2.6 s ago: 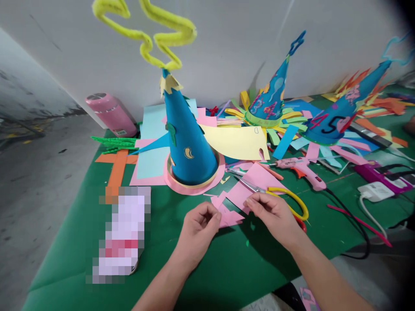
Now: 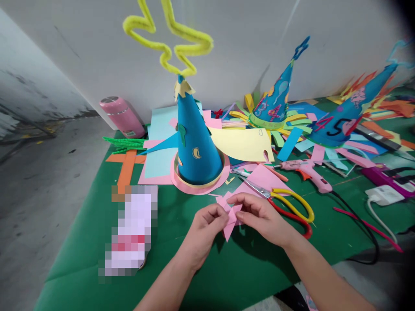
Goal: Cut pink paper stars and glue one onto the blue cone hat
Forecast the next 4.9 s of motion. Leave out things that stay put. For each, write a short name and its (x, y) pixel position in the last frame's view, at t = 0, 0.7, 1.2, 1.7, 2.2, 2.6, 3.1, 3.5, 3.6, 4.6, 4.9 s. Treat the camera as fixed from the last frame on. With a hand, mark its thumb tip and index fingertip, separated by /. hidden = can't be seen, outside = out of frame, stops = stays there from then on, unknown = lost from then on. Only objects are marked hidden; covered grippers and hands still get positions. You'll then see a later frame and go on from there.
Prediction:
small folded pink paper piece: (229, 215) (228, 199) (231, 197) (232, 202) (232, 200) (238, 202) (240, 202) (237, 202) stops
left hand: (231, 215)/(225, 226) (222, 202)/(224, 200) (227, 198)/(225, 209) (230, 202)/(228, 213) (222, 197)/(227, 203) (234, 211)/(237, 208) (235, 208)/(236, 210) (235, 204)/(230, 202) (236, 204)/(234, 206) (235, 203)/(231, 213) (235, 203)/(230, 214)
right hand: (237, 213)/(227, 203) (236, 188)/(233, 189) (238, 191)/(233, 191) (233, 195)/(235, 203) (236, 190)/(242, 201) (240, 193)/(246, 202) (239, 193)/(247, 204) (237, 193)/(244, 205) (237, 194)/(243, 205) (237, 195)/(247, 208) (237, 195)/(246, 208)

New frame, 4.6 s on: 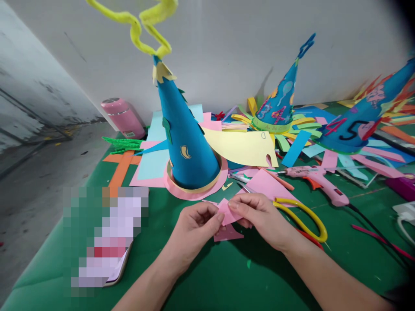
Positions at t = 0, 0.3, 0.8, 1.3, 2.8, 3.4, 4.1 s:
left hand: (227, 213)/(223, 225) (227, 213)/(221, 225) (227, 213)/(222, 227) (226, 212)/(221, 227) (222, 211)/(217, 226) (225, 210)/(222, 226) (218, 206)/(221, 227)
right hand: (229, 203)/(241, 220) (229, 203)/(240, 220) (228, 204)/(238, 221) (223, 212)/(226, 225) (228, 199)/(235, 218) (222, 207)/(224, 219) (225, 204)/(230, 218)

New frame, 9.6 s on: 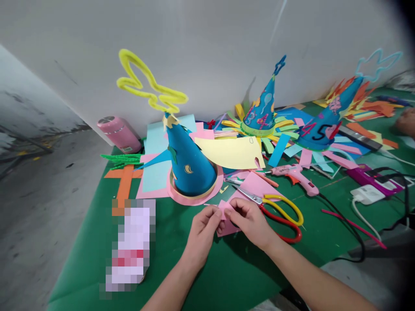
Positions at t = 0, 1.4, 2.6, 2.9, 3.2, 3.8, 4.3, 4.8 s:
left hand: (222, 211)/(223, 224) (219, 208)/(220, 216) (221, 212)/(222, 219) (223, 213)/(223, 223) (226, 213)/(224, 225) (229, 215)/(228, 225) (229, 219)/(229, 226) (226, 215)/(227, 228)
right hand: (225, 208)/(233, 221) (227, 211)/(233, 220) (235, 222)/(228, 223) (234, 221)/(227, 221) (233, 216)/(230, 217) (228, 211)/(230, 215) stops

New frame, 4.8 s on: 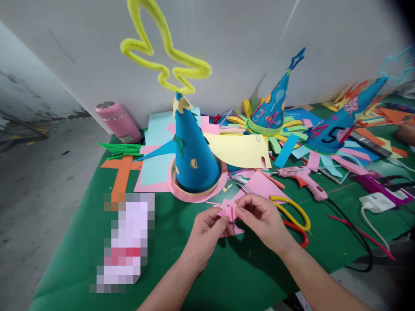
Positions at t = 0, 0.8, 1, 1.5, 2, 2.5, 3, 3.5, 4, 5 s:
left hand: (233, 216)/(233, 230) (239, 219)/(237, 226) (239, 218)/(237, 226) (238, 218)/(235, 228) (231, 217)/(235, 224) (235, 217)/(233, 224) (235, 218)/(233, 227) (238, 223)/(236, 230) (235, 217)/(234, 226) (228, 210)/(227, 216)
right hand: (237, 209)/(240, 215) (236, 213)/(236, 198) (234, 214)/(233, 215) (234, 212)/(237, 221) (232, 208)/(240, 221) (233, 212)/(234, 218) (238, 206)/(240, 226) (230, 203)/(237, 219) (234, 211)/(241, 222) (232, 204)/(237, 215)

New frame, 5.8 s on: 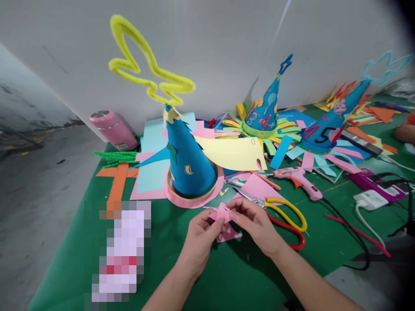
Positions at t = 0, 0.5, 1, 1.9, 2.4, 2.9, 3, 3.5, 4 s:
left hand: (226, 217)/(224, 220) (228, 218)/(225, 229) (227, 220)/(222, 231) (226, 221)/(224, 232) (224, 221)/(224, 230) (224, 220)/(222, 230) (224, 219)/(222, 230) (225, 219)/(224, 231) (223, 220)/(229, 232)
right hand: (231, 212)/(228, 211) (228, 214)/(225, 208) (234, 223)/(226, 220) (233, 223)/(223, 222) (237, 225)/(223, 224) (238, 227)/(223, 224) (239, 227)/(224, 225) stops

